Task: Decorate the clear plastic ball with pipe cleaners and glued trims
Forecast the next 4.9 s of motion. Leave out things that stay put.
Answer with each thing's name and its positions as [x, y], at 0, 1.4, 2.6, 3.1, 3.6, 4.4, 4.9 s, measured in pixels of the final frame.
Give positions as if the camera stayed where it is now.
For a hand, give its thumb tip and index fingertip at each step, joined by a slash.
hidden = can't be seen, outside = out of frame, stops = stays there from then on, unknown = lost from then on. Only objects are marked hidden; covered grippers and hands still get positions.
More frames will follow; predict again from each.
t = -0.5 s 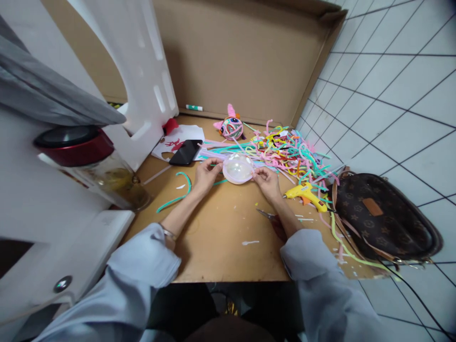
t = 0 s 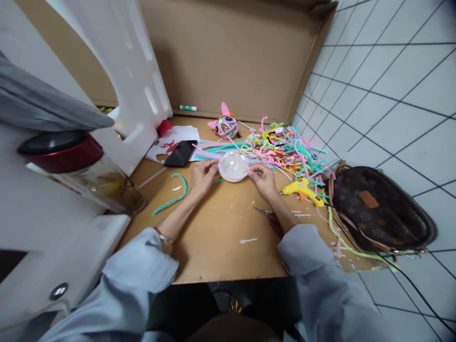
clear plastic ball with pink trim: [234, 167] [234, 166] [227, 167] [226, 167] [228, 167] [223, 167] [223, 166]
yellow hot glue gun: [301, 189] [301, 189] [301, 189] [301, 189] [301, 189] [299, 187] [268, 159]
right hand: [247, 171]/[249, 172] [249, 166]/[247, 165] [236, 171]/[233, 173] [240, 170]/[235, 168] [277, 179]/[274, 175] [302, 194]/[305, 188] [260, 170]/[273, 158]

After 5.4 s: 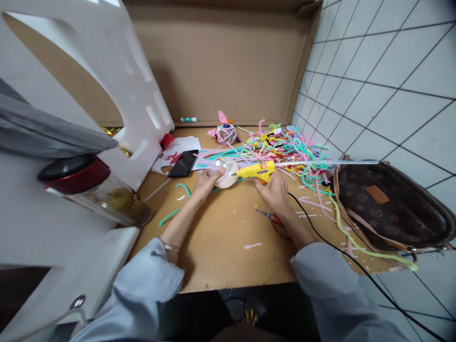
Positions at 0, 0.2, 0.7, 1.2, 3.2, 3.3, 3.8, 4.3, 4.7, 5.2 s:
yellow hot glue gun: [259, 170] [259, 170] [256, 171] [255, 171] [281, 185] [290, 185] stops
right hand: [257, 179]/[264, 168] [257, 178]/[264, 169] [255, 179]/[262, 170] [258, 180]/[261, 173] [281, 181]/[287, 170] [259, 179]/[259, 165] [236, 181]/[231, 167] [235, 182]/[232, 165] [227, 186]/[222, 170] [227, 181]/[221, 170]

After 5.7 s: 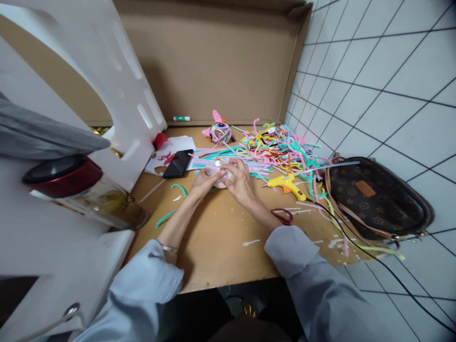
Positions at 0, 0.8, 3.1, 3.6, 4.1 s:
right hand: [224, 179]/[218, 169] [225, 178]/[219, 171] [230, 179]/[224, 173] stops

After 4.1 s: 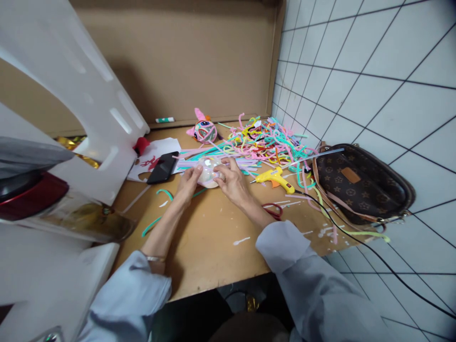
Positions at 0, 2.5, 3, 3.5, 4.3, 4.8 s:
right hand: [216, 179]/[211, 173] [223, 175]/[224, 178] [222, 174]/[228, 170] [221, 174]/[232, 168] [228, 178]/[233, 169] [229, 178]/[233, 170]

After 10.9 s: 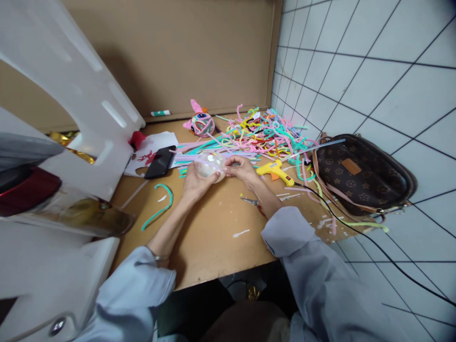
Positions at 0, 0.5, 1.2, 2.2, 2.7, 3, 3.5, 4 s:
right hand: [219, 169]/[226, 166] [219, 171]/[227, 166] [221, 166]/[226, 164] [221, 171]/[228, 163] [219, 170]/[228, 163] [219, 170]/[228, 162] [229, 160]/[230, 160] [229, 164]/[230, 166]

